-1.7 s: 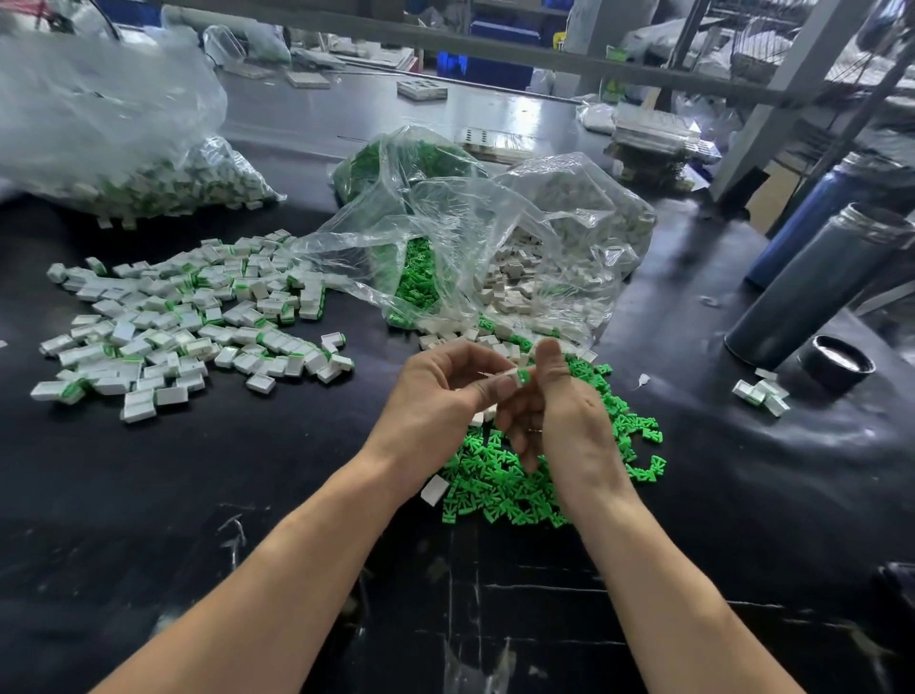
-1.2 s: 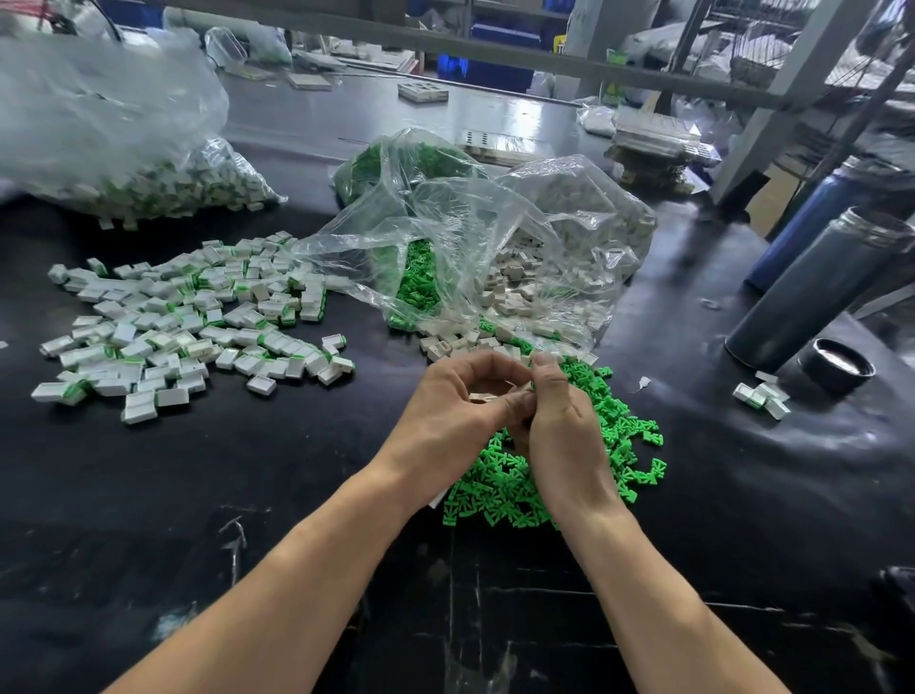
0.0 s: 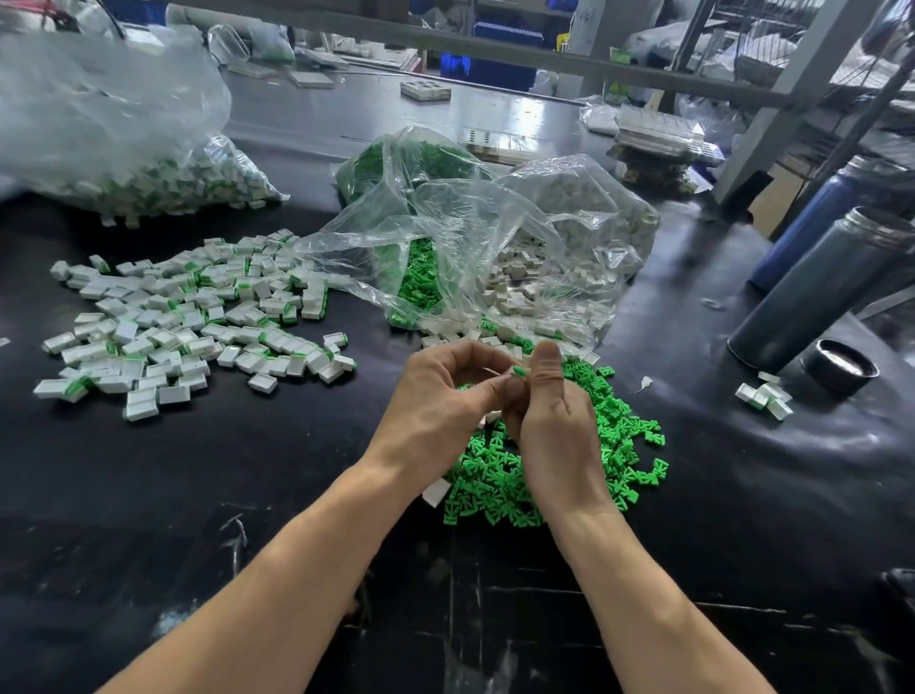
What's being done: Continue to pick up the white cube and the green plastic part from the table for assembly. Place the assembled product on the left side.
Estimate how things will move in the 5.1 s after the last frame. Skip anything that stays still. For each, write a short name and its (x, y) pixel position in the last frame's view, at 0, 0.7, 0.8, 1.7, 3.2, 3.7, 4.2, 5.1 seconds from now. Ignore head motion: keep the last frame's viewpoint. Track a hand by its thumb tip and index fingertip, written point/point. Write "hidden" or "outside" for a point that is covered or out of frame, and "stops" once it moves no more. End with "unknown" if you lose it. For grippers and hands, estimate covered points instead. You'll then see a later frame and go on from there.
white plastic cube: (510, 375) (491, 375) hidden hidden hidden hidden hidden hidden
green plastic clip: (520, 373) (497, 372) hidden hidden hidden hidden hidden hidden
white plastic cube: hidden (455, 422) (455, 422) (455, 422) (489, 371) (501, 385) (500, 383) (501, 377)
left hand: (521, 383)/(512, 377) (490, 383)/(492, 373) (470, 376)/(476, 364) (435, 374)/(434, 376) (483, 361)/(501, 359) (489, 376)/(511, 375) (498, 384)/(512, 372) (501, 389)/(501, 372)
right hand: (546, 339)/(485, 399) (501, 368)/(503, 381) (509, 365)/(506, 379) (534, 359)/(526, 387) (523, 367)/(528, 362) (518, 371)/(518, 371) stops

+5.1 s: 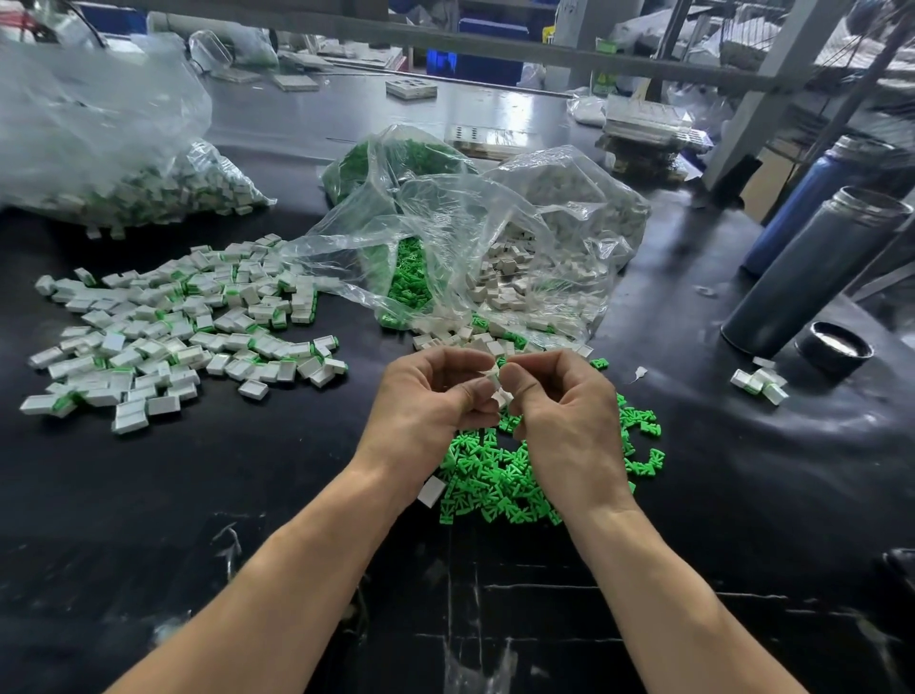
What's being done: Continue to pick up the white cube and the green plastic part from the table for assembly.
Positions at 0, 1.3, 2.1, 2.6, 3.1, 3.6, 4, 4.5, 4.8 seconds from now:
white plastic cube: (490, 373) (490, 381) (509, 369) (529, 377) (525, 375) hidden hidden hidden hidden
green plastic clip: (500, 362) (494, 377) (522, 369) (538, 372) stops
left hand: (492, 385)/(491, 368) (486, 389)/(495, 385) (505, 375)/(508, 367) (527, 383)/(532, 375) (520, 381)/(526, 375) (527, 381)/(527, 375) (534, 385)/(535, 379) (530, 386)/(529, 376) (526, 384)/(527, 378)
right hand: (506, 365)/(509, 367) (498, 370)/(495, 384) (551, 330)/(487, 388) (551, 337)/(493, 377) (553, 336)/(496, 392) (549, 329)/(485, 399) (545, 338)/(478, 360) (556, 339)/(492, 360) (552, 336)/(490, 347)

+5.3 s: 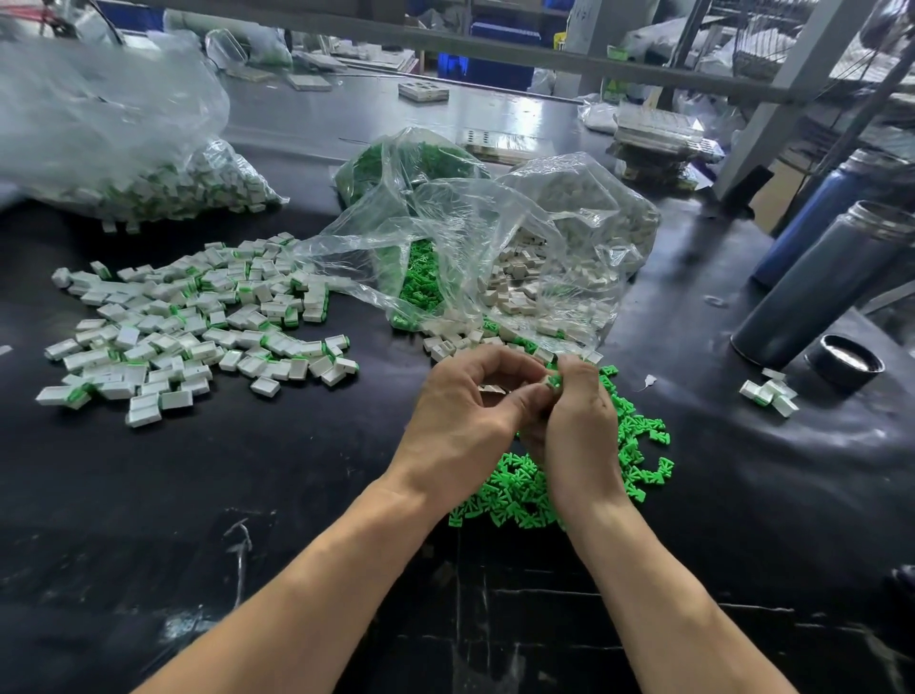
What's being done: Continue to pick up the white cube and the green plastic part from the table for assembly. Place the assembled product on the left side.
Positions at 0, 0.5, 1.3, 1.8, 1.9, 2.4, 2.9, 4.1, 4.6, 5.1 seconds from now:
white plastic cube: hidden (539, 381) (504, 364) hidden hidden hidden hidden hidden hidden hidden
green plastic clip: (553, 381) (536, 373) (509, 363) hidden hidden hidden hidden hidden hidden hidden
white plastic cube: hidden hidden hidden hidden hidden hidden hidden (478, 383) (493, 370) (501, 372)
left hand: (544, 390)/(543, 381) (543, 387)/(540, 381) (508, 370)/(506, 367) (492, 381)/(498, 368) (463, 379)/(466, 370) (316, 347)/(329, 328) (488, 415)/(466, 416) (478, 387)/(482, 375) (502, 384)/(488, 368) (510, 390)/(494, 365)
right hand: (565, 352)/(513, 373) (556, 358)/(497, 377) (518, 353)/(514, 360) (531, 360)/(524, 365) (539, 366)/(533, 357) (537, 371)/(533, 378) (548, 391)/(555, 392) (542, 374)/(528, 357) (516, 364)/(518, 361) (526, 362)/(529, 353)

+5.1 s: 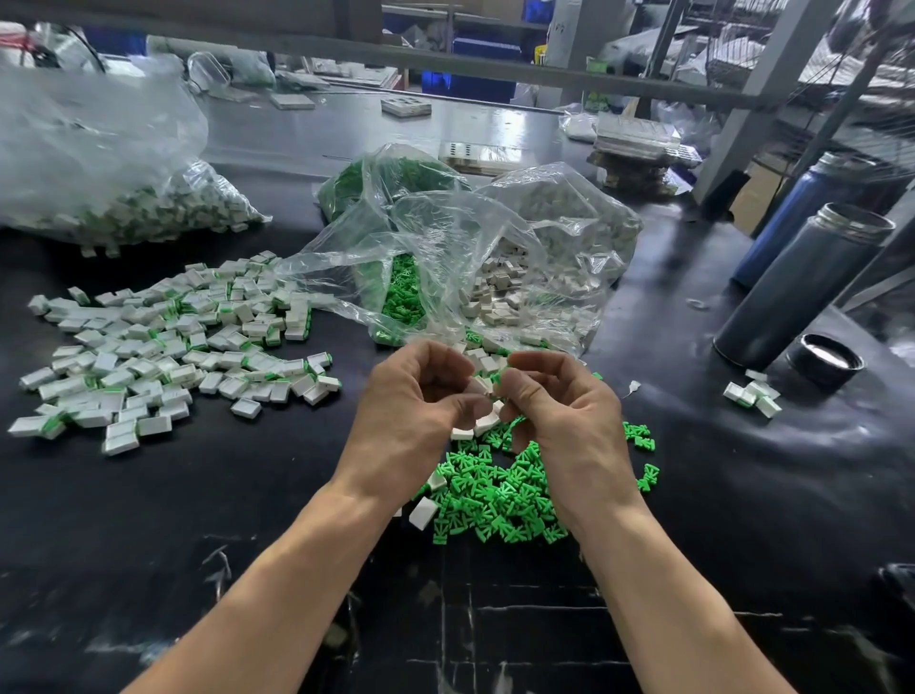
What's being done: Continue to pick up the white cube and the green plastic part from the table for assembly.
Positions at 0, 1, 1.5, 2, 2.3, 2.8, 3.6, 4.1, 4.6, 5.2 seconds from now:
green plastic clip: (495, 378) (493, 379) hidden hidden hidden (511, 383) (517, 391) hidden hidden (487, 377)
left hand: (490, 403)/(474, 378) (485, 393)/(482, 378) (488, 397)/(482, 384) (475, 415)/(483, 403) (469, 411)/(482, 398) (502, 392)/(508, 378) (515, 408)/(512, 399) (524, 407)/(519, 401) (518, 404)/(515, 400) (495, 385)/(485, 382)
right hand: (505, 374)/(508, 365) (500, 370)/(500, 384) (494, 378)/(494, 390) (480, 398)/(483, 407) (482, 395)/(482, 410) (543, 343)/(480, 407) (535, 365)/(472, 384) (535, 366)/(485, 409) (532, 364)/(472, 387) (496, 368)/(493, 377)

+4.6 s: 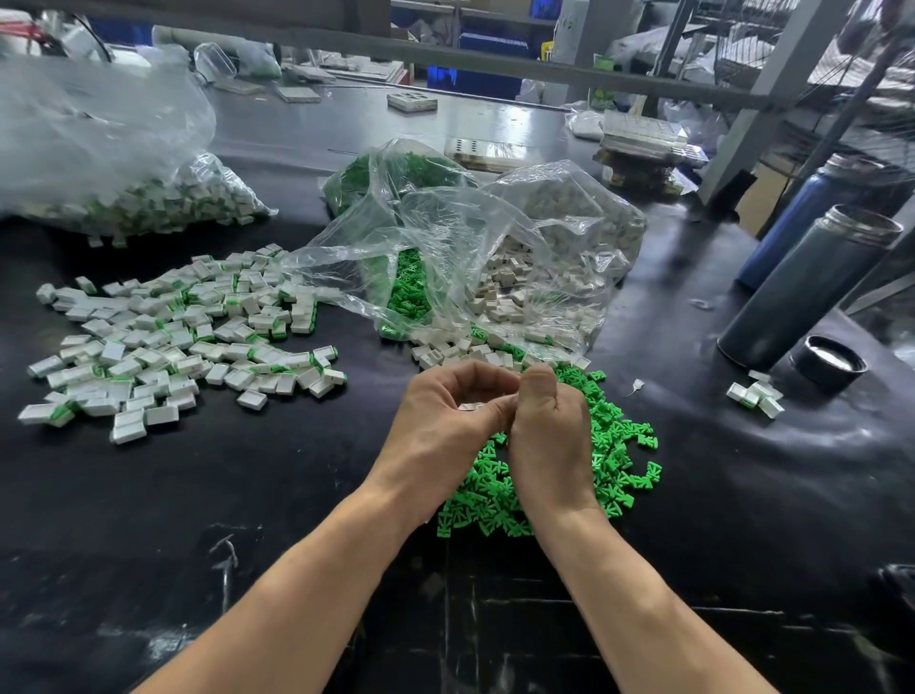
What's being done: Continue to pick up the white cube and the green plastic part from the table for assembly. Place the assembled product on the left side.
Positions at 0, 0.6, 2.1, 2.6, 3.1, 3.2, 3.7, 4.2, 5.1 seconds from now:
white plastic cube: hidden hidden hidden hidden (460, 372) (463, 373) (469, 368) (480, 371) (489, 369)
left hand: (524, 400)/(521, 396) (501, 380)/(491, 377) (432, 380)/(430, 376) (455, 382)/(443, 377) (464, 384)/(469, 349) (467, 387)/(472, 352) (481, 370)/(479, 365) (482, 386)/(489, 347) (489, 371)/(510, 351)
right hand: (538, 361)/(477, 383) (502, 364)/(499, 372) (522, 394)/(523, 394) (531, 403)/(534, 399) (535, 398)/(539, 401) (519, 399)/(529, 398) (519, 390)/(522, 393) (501, 374)/(493, 359) (507, 369)/(503, 353)

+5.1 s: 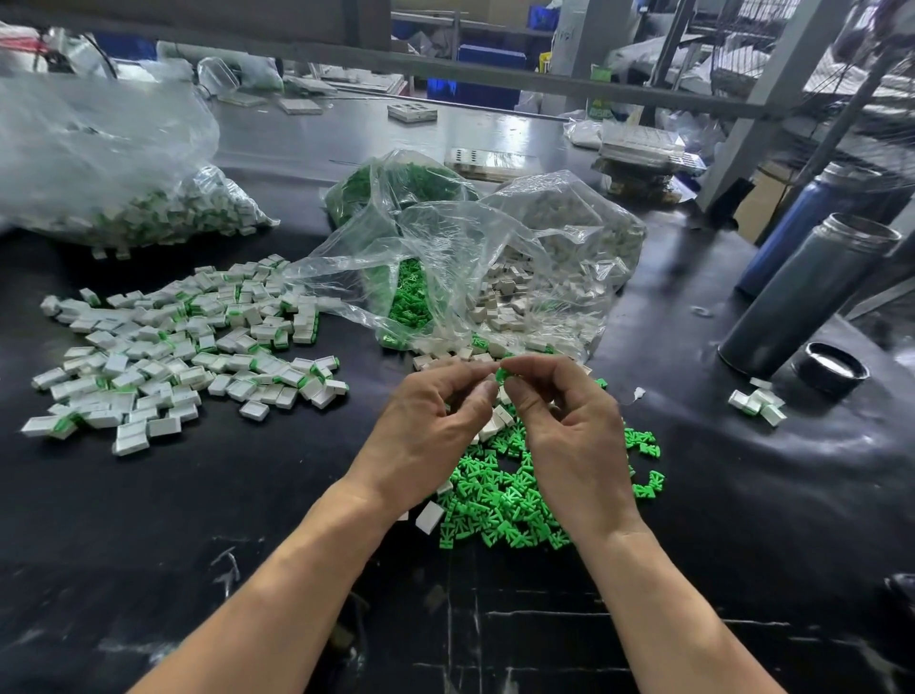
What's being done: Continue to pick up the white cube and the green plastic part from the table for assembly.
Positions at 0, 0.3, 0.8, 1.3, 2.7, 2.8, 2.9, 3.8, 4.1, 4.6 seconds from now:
white plastic cube: (490, 379) (491, 379) (485, 378) (486, 395) (516, 394) (520, 398) (520, 400) (520, 398) (511, 389) (490, 387)
green plastic clip: (500, 375) (501, 382) (494, 378) (493, 395) (525, 393) (529, 396) (527, 398) (523, 391) (521, 389) (497, 385)
left hand: (490, 381)/(511, 361) (485, 381)/(504, 373) (484, 388)/(486, 382) (483, 405)/(490, 397) (518, 404)/(517, 401) (521, 408)/(520, 402) (524, 411)/(523, 401) (527, 409)/(524, 407) (519, 399)/(515, 398) (499, 400)/(495, 379)
right hand: (508, 379)/(504, 364) (504, 382)/(497, 371) (503, 384)/(501, 383) (500, 399)/(496, 395) (533, 363)/(486, 437) (538, 368)/(486, 429) (534, 371)/(479, 416) (542, 379)/(485, 385) (547, 360)/(483, 390) (505, 379)/(502, 391)

